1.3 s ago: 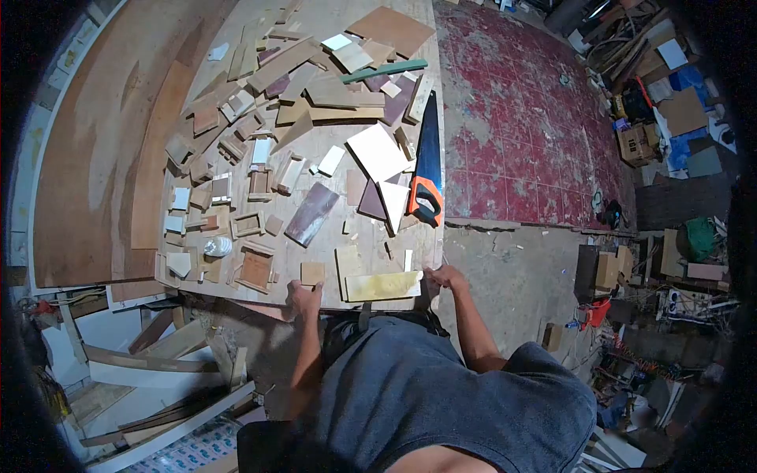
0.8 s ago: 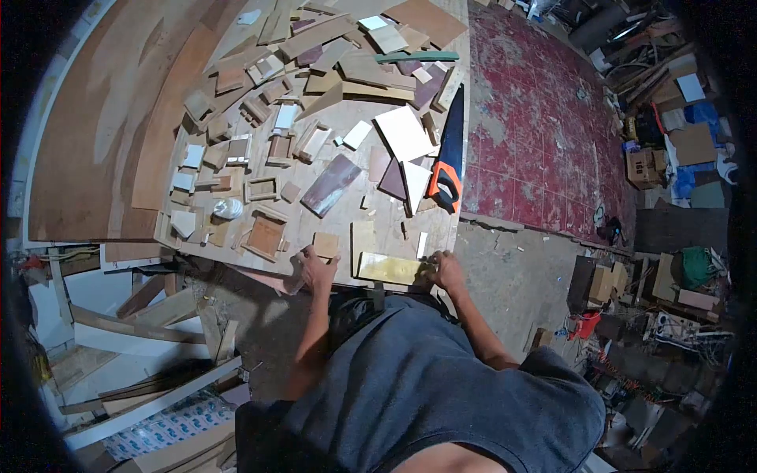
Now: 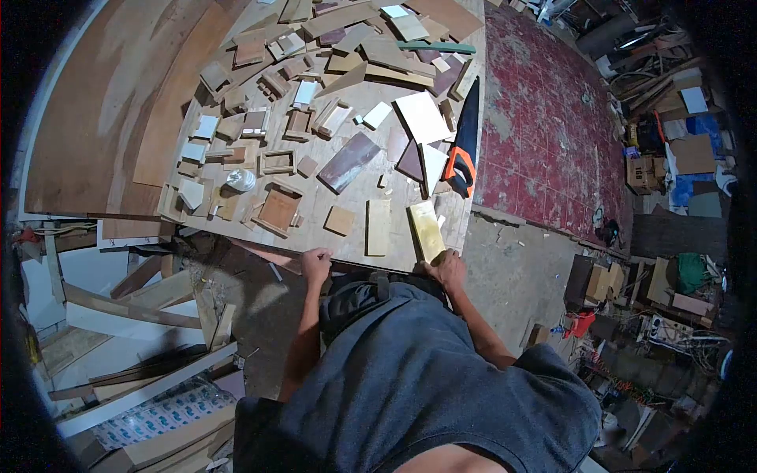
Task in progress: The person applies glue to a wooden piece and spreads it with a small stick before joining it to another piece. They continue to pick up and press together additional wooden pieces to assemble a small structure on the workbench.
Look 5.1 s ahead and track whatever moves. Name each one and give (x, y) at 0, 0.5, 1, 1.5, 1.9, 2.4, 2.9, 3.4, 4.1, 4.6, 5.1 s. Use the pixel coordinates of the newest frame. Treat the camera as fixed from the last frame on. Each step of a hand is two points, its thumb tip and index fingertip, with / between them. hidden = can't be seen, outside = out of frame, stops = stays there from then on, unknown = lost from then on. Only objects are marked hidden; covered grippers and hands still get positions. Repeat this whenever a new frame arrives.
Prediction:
thick square wooden block: (306, 167) (306, 167) (306, 167) (303, 162) (344, 183) (346, 205) (391, 230) (419, 258) (422, 254) (338, 245) (322, 216)
small pale wood piece: (383, 181) (383, 181) (383, 181) (383, 181) (384, 179) (382, 182) (407, 227) (436, 250) (463, 237) (394, 196) (391, 192)
left hand: (329, 253)/(327, 251) (329, 218)/(328, 216) (323, 169)/(313, 154) (319, 166)/(315, 154) (347, 182)/(344, 168) (337, 208)/(343, 182) (395, 244)/(391, 200) (405, 261)/(421, 243) (426, 264)/(435, 241) (345, 249)/(337, 222) (323, 215)/(319, 191)
right hand: (423, 265)/(447, 255) (421, 238)/(440, 239) (436, 246)/(447, 248) (437, 229)/(445, 232) (384, 177)/(389, 166) (382, 181)/(379, 168) (418, 237)/(416, 211) (464, 263)/(456, 240) (485, 245)/(478, 231) (400, 197)/(403, 195) (403, 202)/(405, 193)

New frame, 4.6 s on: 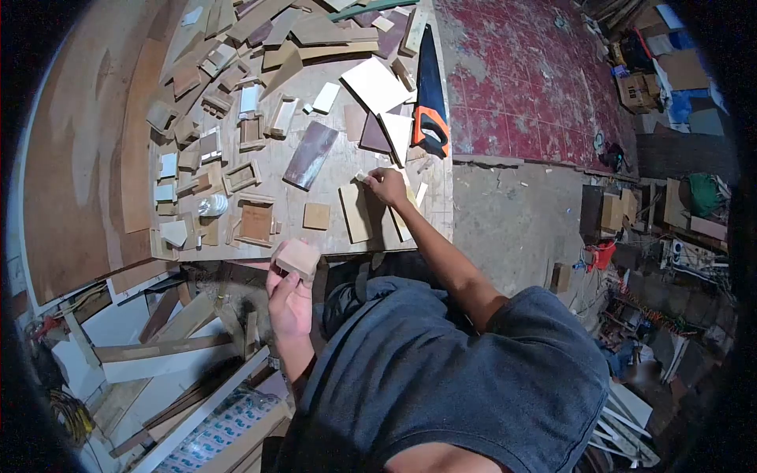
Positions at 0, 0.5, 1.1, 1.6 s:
thick square wooden block: (298, 259) (271, 230) (284, 236) (294, 242)
left hand: (292, 272)/(286, 241) (264, 244)/(261, 214) (278, 251)/(274, 218) (279, 255)/(285, 225)

